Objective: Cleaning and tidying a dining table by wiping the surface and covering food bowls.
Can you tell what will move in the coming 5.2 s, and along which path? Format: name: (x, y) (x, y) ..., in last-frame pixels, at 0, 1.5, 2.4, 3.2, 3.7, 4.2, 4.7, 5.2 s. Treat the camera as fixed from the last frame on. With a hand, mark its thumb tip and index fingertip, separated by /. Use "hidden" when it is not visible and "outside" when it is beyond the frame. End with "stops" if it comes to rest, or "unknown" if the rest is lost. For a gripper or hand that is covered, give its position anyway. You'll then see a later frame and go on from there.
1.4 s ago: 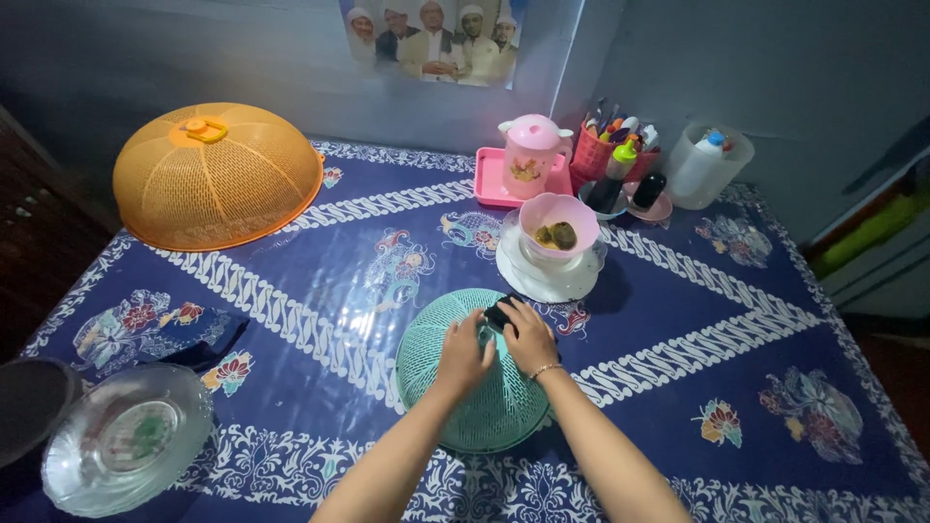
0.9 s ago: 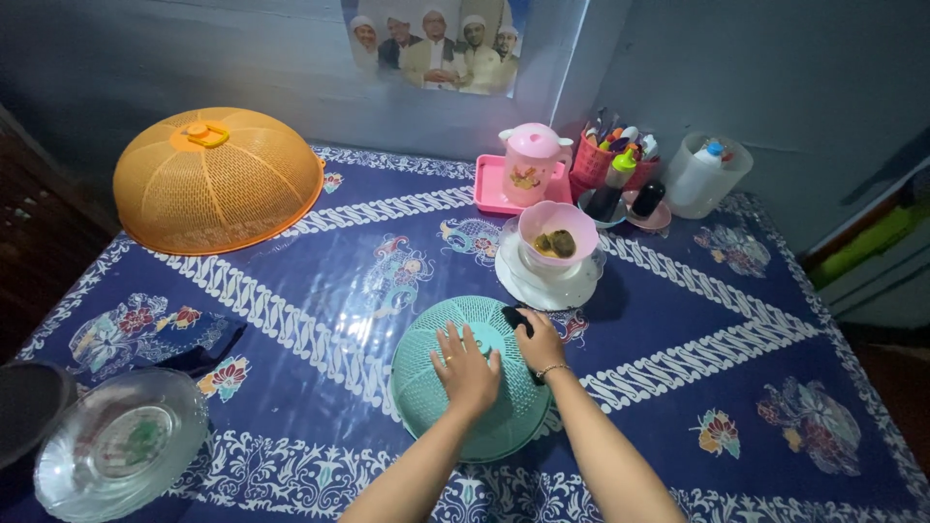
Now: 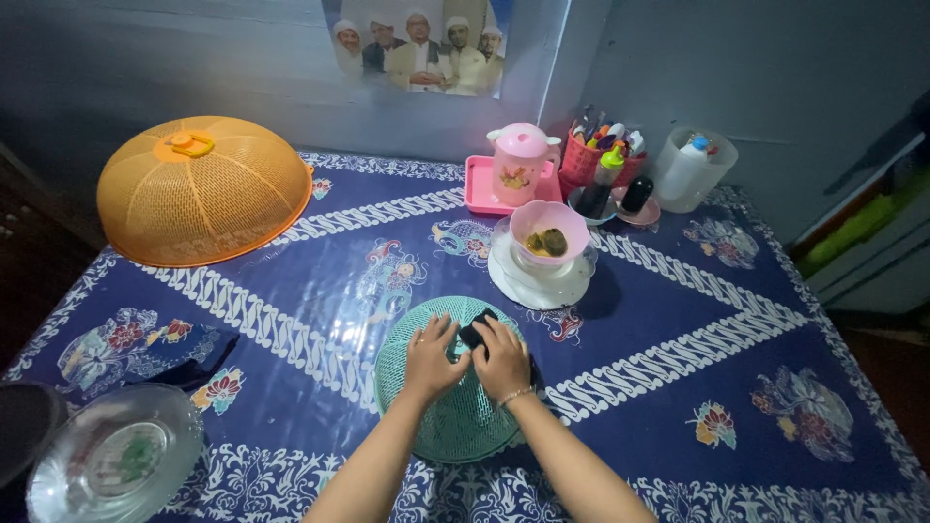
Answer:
teal mesh food cover: (455, 379) (457, 377) (480, 383) (469, 384) (461, 388) (452, 394) (470, 389) (472, 386)
black wiping cloth: (477, 331) (540, 394) (517, 318) (543, 348) (543, 370) (540, 389) (516, 349) (503, 346)
left hand: (466, 354)/(457, 322) (476, 349)/(459, 323) (504, 366)/(483, 330) (485, 362)/(477, 338) (483, 362)/(473, 341) (472, 356)/(447, 332) (491, 354)/(476, 327) (481, 356)/(472, 320)
right hand: (480, 346)/(477, 323) (544, 381)/(549, 371) (522, 322)/(516, 305) (539, 343)/(543, 342) (545, 372)/(547, 362) (543, 381)/(547, 373) (518, 356)/(513, 336) (506, 361)/(498, 340)

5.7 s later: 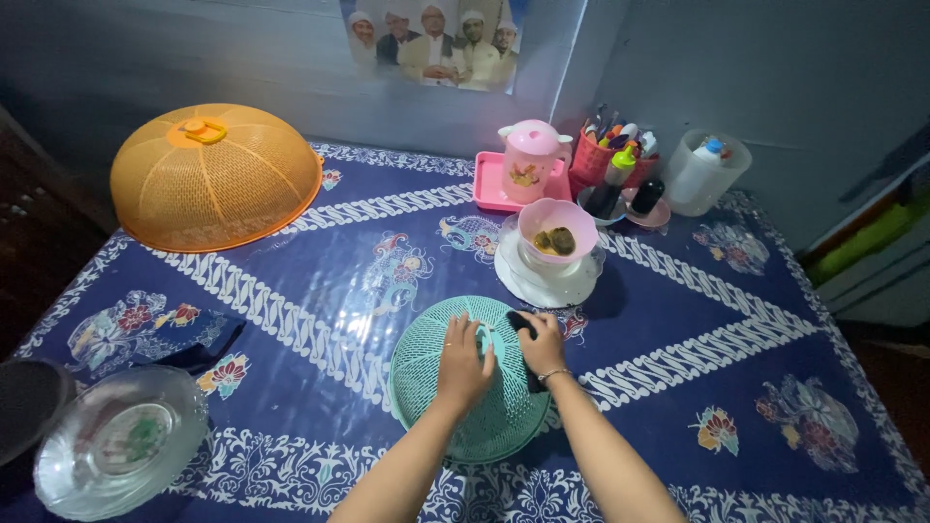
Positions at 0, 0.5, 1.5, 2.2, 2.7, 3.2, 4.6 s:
teal mesh food cover: (471, 379) (465, 377) (458, 385) (448, 386) (475, 390) stops
black wiping cloth: (523, 331) (544, 349) (509, 334) (480, 333) (518, 371) (529, 377) (491, 344)
left hand: (489, 349)/(474, 321) (488, 351)/(473, 322) (474, 362)/(456, 323) (469, 352)/(426, 326) (493, 364)/(473, 323) (494, 362)/(481, 310) (474, 350)/(466, 325)
right hand: (523, 329)/(520, 313) (547, 341)/(549, 338) (511, 337)/(510, 319) (482, 335)/(477, 317) (515, 358)/(520, 342) (521, 326)/(521, 328) (493, 361)/(492, 332)

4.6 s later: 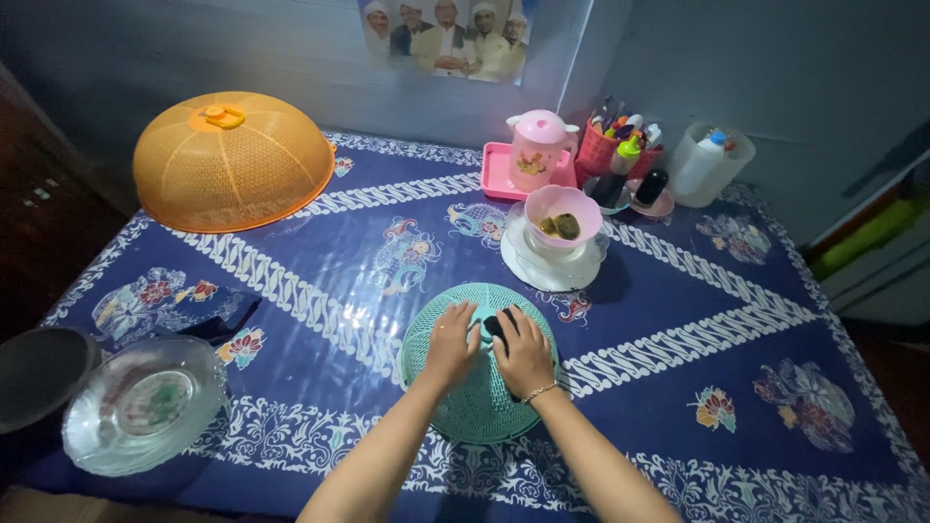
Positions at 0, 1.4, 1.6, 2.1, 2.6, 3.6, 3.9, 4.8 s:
black wiping cloth: (497, 324) (556, 351) (555, 339) (495, 305) stops
left hand: (480, 331)/(473, 307) (485, 329)/(475, 305) (486, 329)/(476, 306) (488, 332)/(474, 306) (497, 339)/(474, 302) (501, 344)/(477, 298) stops
right hand: (499, 340)/(499, 313) (561, 346)/(564, 330) (559, 330)/(562, 313) (496, 317)/(484, 297) (498, 316)/(487, 300) stops

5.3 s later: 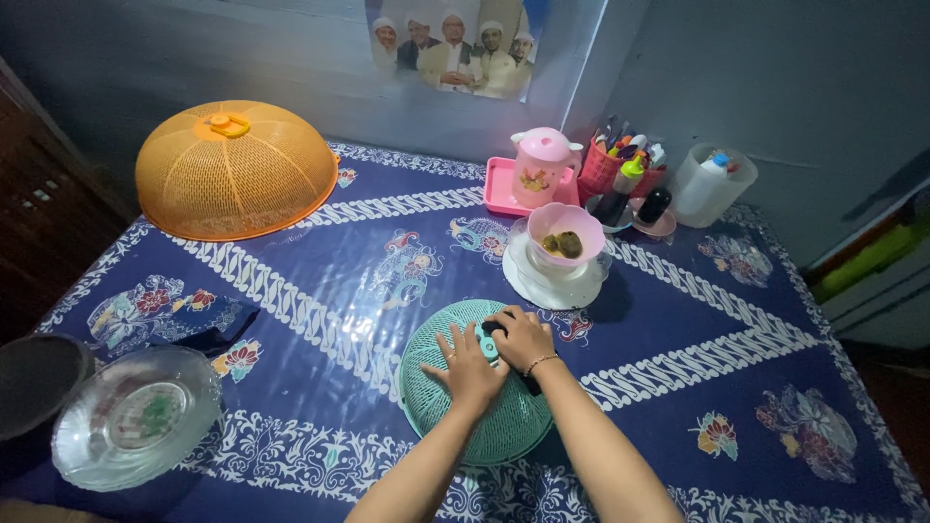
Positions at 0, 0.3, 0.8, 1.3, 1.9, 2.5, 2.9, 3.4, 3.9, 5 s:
black wiping cloth: (496, 328) (504, 328) (513, 383) (511, 371) (546, 363) (530, 364) (505, 328) (529, 381) (533, 388) (495, 330)
left hand: (504, 364)/(468, 324) (509, 359)/(474, 311) (491, 368)/(485, 309) (480, 362)/(474, 308) (481, 360)/(478, 310) (483, 360)/(475, 315) (483, 359)/(442, 324) (499, 361)/(468, 313) (494, 364)/(466, 293) (486, 344)/(478, 314)
right hand: (498, 334)/(488, 321) (505, 334)/(498, 320) (507, 352)/(506, 333) (502, 333)/(492, 313) (550, 343)/(544, 331) (530, 325)/(519, 308) (486, 331)/(463, 310) (506, 340)/(493, 313) (516, 336)/(505, 320) (492, 345)/(491, 321)

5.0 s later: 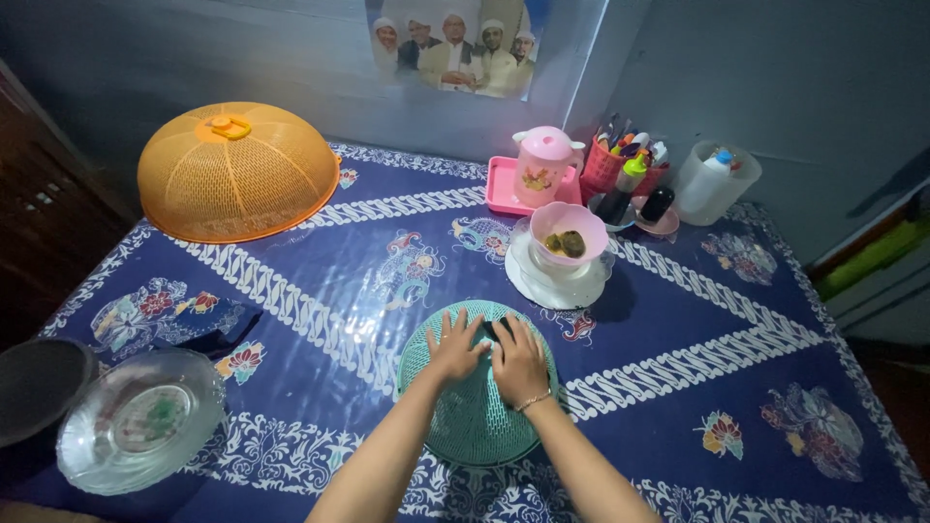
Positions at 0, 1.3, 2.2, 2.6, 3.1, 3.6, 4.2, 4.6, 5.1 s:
black wiping cloth: (498, 331) (559, 362) (530, 352) (519, 367) (538, 407) (541, 420) (541, 333) (570, 351) (578, 377)
left hand: (489, 345)/(480, 315) (491, 344)/(483, 313) (495, 359)/(483, 330) (492, 360)/(479, 328) (480, 358)/(489, 331) (486, 358)/(495, 327) (495, 348)/(498, 328) stops
right hand: (495, 346)/(494, 322) (565, 365)/(563, 351) (519, 316)/(515, 299) (511, 328)/(508, 309) (530, 359)/(535, 337) (531, 364)/(543, 334) (526, 352)/(521, 325) (562, 352)/(562, 333) (570, 383)/(573, 371)

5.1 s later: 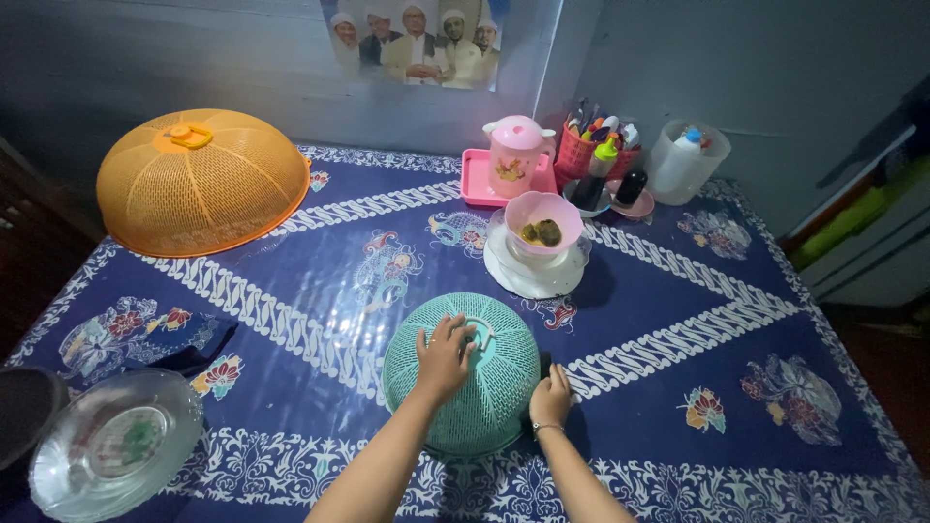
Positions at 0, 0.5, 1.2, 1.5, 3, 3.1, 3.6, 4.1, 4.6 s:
teal mesh food cover: (462, 375) (463, 377) (466, 377) (465, 376) (461, 376) (465, 375) (502, 376) (546, 381) (592, 379)
black wiping cloth: (545, 370) (547, 367) (553, 419) stops
left hand: (471, 347)/(472, 331) (473, 348)/(475, 332) (475, 348)/(477, 330) (468, 356)/(467, 325) (455, 356)/(430, 327) (461, 356)/(437, 326) (497, 357)/(472, 327) (542, 364)/(516, 331) (585, 360)/(562, 327)
right hand: (548, 376)/(551, 363) (547, 360)/(552, 336) (518, 356)/(533, 336) (515, 361)/(534, 338) (500, 374)/(523, 354) (505, 374)/(528, 354) (543, 377)/(565, 358) (589, 385)/(609, 368) (635, 384)/(655, 369)

